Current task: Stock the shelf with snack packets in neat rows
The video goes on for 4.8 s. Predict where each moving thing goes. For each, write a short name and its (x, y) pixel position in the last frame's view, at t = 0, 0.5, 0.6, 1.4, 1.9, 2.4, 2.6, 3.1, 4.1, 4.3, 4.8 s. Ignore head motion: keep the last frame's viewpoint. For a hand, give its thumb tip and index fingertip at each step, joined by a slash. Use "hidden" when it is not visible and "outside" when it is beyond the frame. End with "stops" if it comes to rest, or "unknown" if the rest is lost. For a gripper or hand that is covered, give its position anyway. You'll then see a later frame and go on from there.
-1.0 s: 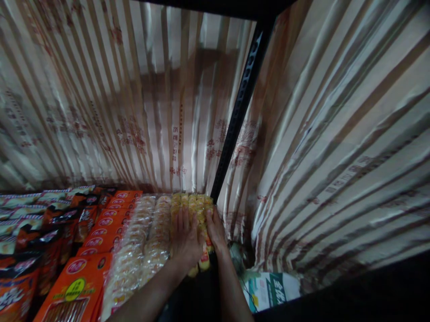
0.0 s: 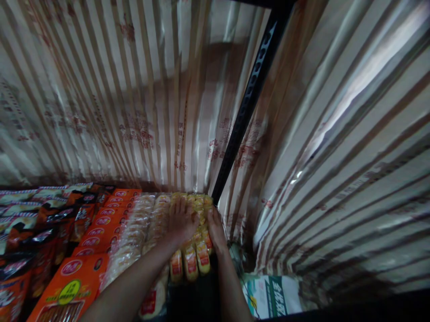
left hand: (196, 215)/(190, 203) (204, 201)/(201, 194) (204, 200)/(201, 194) (209, 203)/(210, 198) (209, 203)/(207, 199) (210, 204)/(209, 202) (209, 206)/(209, 201) (209, 207)/(208, 201) (209, 205)/(209, 201) (209, 206)/(209, 200) (206, 229)/(205, 216)
right hand: (210, 209)/(209, 203) (209, 210)/(211, 204) (209, 210)/(210, 204) (209, 209)/(210, 202) (210, 209)/(210, 204) (211, 208)/(209, 203) (213, 209)/(211, 205) (216, 217)/(216, 211) (215, 217)/(211, 211) stops

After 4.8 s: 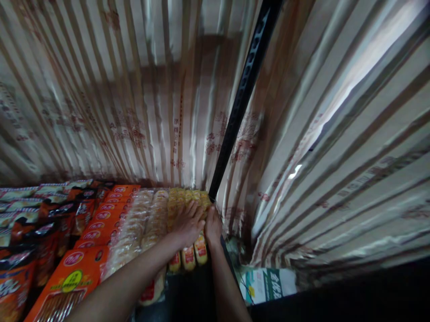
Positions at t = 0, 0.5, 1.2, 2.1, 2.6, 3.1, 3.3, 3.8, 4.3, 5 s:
small yellow cake packet with red label: (201, 250) (201, 250) (201, 250) (201, 250) (201, 250) (201, 250) (201, 250) (198, 247) (196, 244) (197, 239)
left hand: (204, 221)/(203, 209) (205, 223)/(202, 209) (204, 222)/(203, 210) (204, 222)/(203, 210) (204, 222)/(202, 211) (204, 222)/(202, 209) (204, 223)/(201, 209) (201, 241)/(201, 221) (197, 297)/(203, 270) (201, 287)/(202, 259)
right hand: (213, 208)/(209, 204) (214, 209)/(212, 203) (209, 226)/(215, 213) (206, 230)/(214, 219) (209, 230)/(214, 225) (206, 231)/(213, 223) (205, 233)/(212, 222) (208, 231)/(212, 221) (217, 229)/(211, 223) (213, 239)/(207, 232)

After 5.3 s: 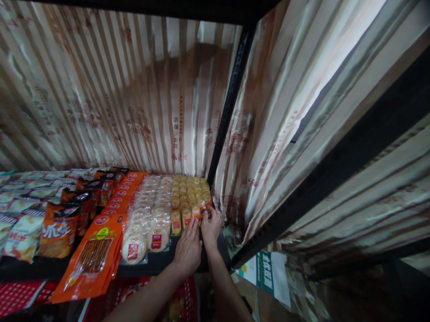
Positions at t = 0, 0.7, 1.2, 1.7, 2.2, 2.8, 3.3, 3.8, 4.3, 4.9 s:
left hand: (196, 243)/(200, 224) (195, 243)/(199, 225) (190, 249)/(192, 233) (192, 245)/(190, 228) (192, 243)/(190, 227) (188, 249)/(190, 233) (186, 252)/(184, 235) (186, 248)/(184, 230) (187, 243)/(193, 227) (198, 236)/(201, 220)
right hand: (207, 211)/(205, 207) (199, 211)/(204, 203) (197, 212)/(205, 204) (197, 212)/(205, 203) (196, 212)/(204, 203) (191, 213)/(202, 203) (191, 213)/(202, 204) (191, 213)/(202, 204) (193, 213)/(202, 204) (206, 206)/(209, 199)

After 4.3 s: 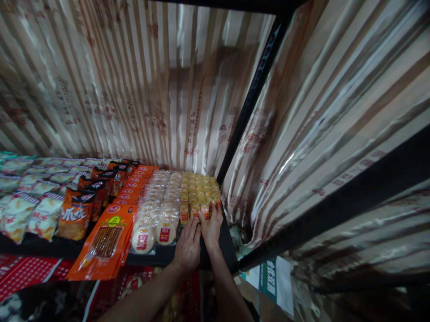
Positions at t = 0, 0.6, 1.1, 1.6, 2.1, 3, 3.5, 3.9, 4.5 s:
small yellow cake packet with red label: (204, 210) (205, 210) (204, 211) (204, 210) (205, 211) (211, 212) (208, 213) (207, 213) (215, 211)
left hand: (195, 241)/(201, 225) (207, 235)/(210, 219) (206, 234)/(209, 218) (204, 236)/(210, 220) (202, 237)/(208, 225) (200, 226)/(206, 212) (200, 230)/(206, 213) (200, 231)/(205, 213) (197, 231)/(206, 212)
right hand: (202, 211)/(211, 203) (216, 206)/(218, 199) (217, 206)/(218, 200) (217, 210)/(218, 201) (212, 214)/(210, 206) (208, 219)/(208, 214) (205, 217)/(208, 212) (205, 216)/(208, 212) (213, 213)/(218, 209)

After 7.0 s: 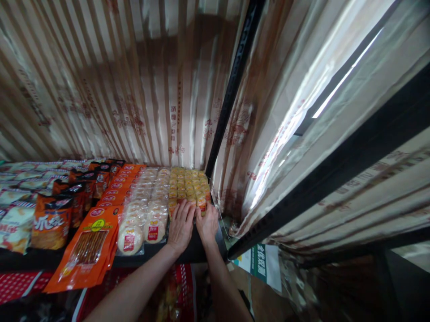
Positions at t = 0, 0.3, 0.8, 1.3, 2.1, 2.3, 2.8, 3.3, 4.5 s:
small yellow cake packet with red label: (173, 207) hidden hidden hidden hidden hidden (182, 207) stops
left hand: (190, 218)/(194, 207) (179, 213)/(183, 200) (180, 212)/(186, 201) (180, 209)/(186, 202) (183, 204)/(186, 198) (185, 217)/(190, 204) (185, 235)/(186, 217) (184, 234)/(188, 217) (184, 235)/(188, 220)

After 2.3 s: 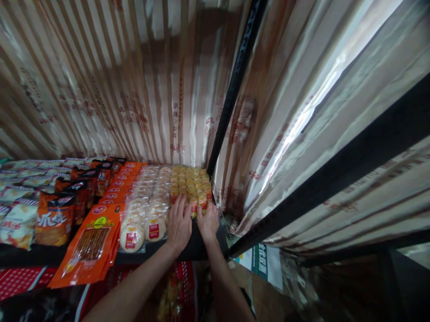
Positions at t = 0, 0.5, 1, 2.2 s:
left hand: (187, 215)/(192, 203) (187, 233)/(188, 215) (186, 232)/(190, 215) (186, 233)/(190, 218)

